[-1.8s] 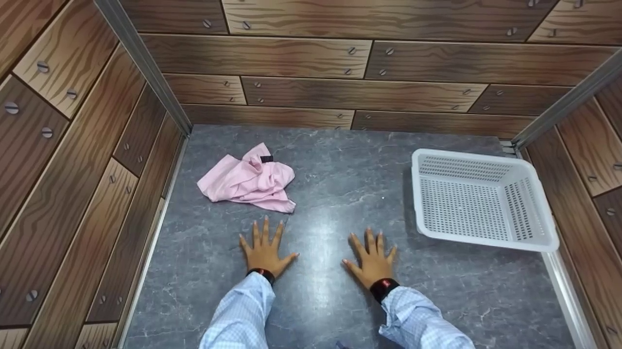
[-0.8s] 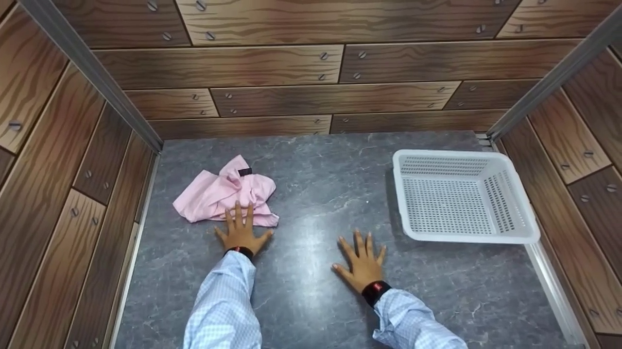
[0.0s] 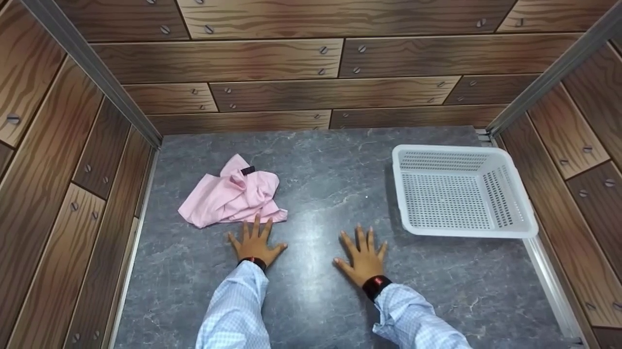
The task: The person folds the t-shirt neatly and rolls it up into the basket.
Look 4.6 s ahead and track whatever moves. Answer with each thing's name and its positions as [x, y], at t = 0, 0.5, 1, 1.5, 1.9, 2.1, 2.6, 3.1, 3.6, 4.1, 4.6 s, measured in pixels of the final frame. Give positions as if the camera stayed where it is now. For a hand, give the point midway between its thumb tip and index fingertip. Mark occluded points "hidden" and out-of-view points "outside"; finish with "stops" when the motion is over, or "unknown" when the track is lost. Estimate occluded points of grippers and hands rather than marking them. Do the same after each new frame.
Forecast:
pink t-shirt: hidden [252, 203] [276, 217] [297, 228] [297, 228] [299, 229] [309, 233] [310, 232] [309, 229] [307, 231] [306, 245]
right hand: [347, 249] [345, 248] [342, 249] [338, 241] [336, 248] [338, 253] [350, 258] [359, 255] [351, 235] [341, 227] [359, 241]

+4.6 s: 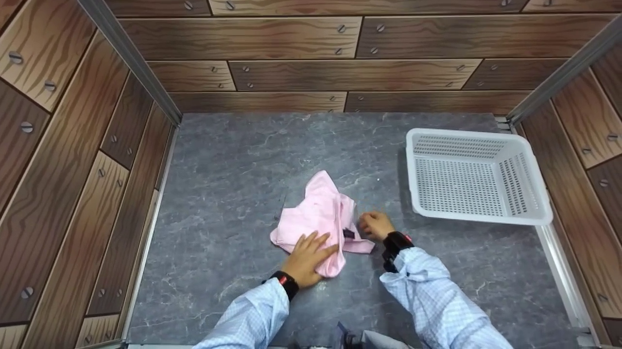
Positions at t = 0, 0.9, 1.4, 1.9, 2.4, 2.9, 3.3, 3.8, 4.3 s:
pink t-shirt: [317, 222] [317, 215] [315, 215] [297, 227] [301, 212] [328, 206] [319, 210] stops
left hand: [340, 261] [321, 231] [308, 211] [283, 187] [306, 155] [322, 182] [281, 226] [273, 235] [252, 216]
right hand: [369, 222] [359, 202] [346, 213] [334, 239] [323, 248] [335, 234] [354, 218] [369, 203] [394, 204]

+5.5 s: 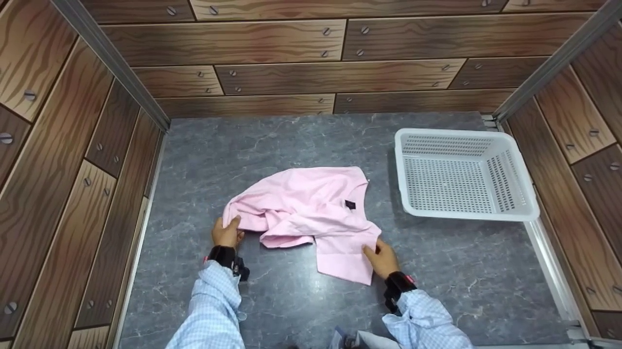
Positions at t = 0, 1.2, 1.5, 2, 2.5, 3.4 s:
pink t-shirt: [309, 211] [294, 225] [294, 228] [291, 227] [290, 228] [285, 228]
left hand: [249, 219] [274, 230] [276, 235] unknown
right hand: [373, 247] [388, 255] [385, 262] [368, 188] [364, 186] [335, 211]

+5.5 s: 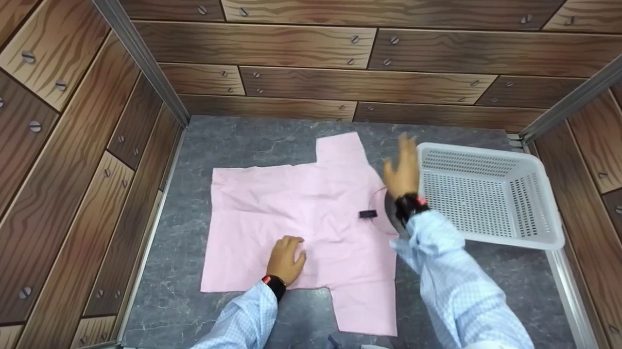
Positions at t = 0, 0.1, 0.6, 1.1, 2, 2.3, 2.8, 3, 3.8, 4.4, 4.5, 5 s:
pink t-shirt: [299, 225] [299, 225] [304, 223] [315, 212] [320, 200] [319, 200] [319, 201] [319, 201] [320, 203] [317, 206] [316, 206] [315, 191]
left hand: [314, 249] [309, 247] [304, 251] [311, 241] [312, 235] [310, 236] [272, 236] [249, 241] [238, 259] [233, 257] [233, 252] [237, 215]

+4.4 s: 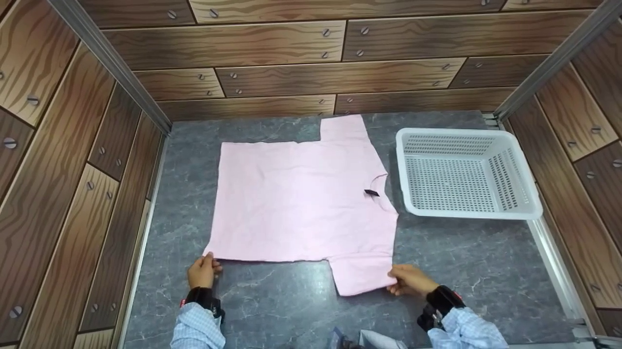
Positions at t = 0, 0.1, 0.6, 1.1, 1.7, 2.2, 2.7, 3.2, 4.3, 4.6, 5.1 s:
pink t-shirt: [305, 200] [305, 200] [302, 185] [301, 182] [302, 187] [304, 198] [306, 215] [306, 216] [308, 229] stops
left hand: [227, 258] [226, 253] [227, 217] [235, 210] [263, 228] unknown
right hand: [393, 277] [392, 264] [392, 191] [379, 176] [361, 225] [364, 237] [367, 253] [365, 230] [376, 233] [387, 202] [385, 191]

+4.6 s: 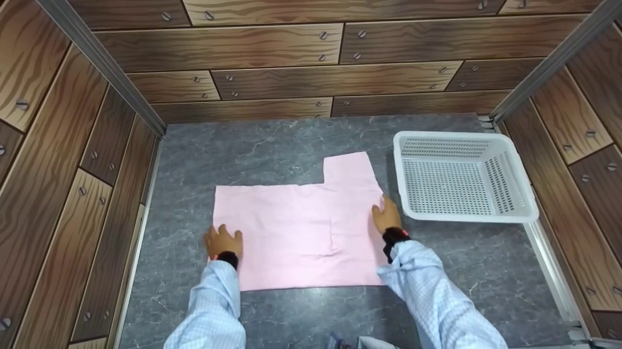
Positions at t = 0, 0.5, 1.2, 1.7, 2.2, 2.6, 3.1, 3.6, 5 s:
pink t-shirt: [305, 234] [305, 234] [304, 234] [303, 236] [303, 238] [303, 239] [302, 233] [300, 244] [306, 250]
left hand: [244, 231] [235, 211] [235, 197] [245, 219] [250, 242] [253, 237] [230, 208] [222, 227] [226, 242]
right hand: [384, 205] [382, 194] [377, 185] [375, 189] [368, 207] [380, 192] [380, 164] [388, 233] [348, 263]

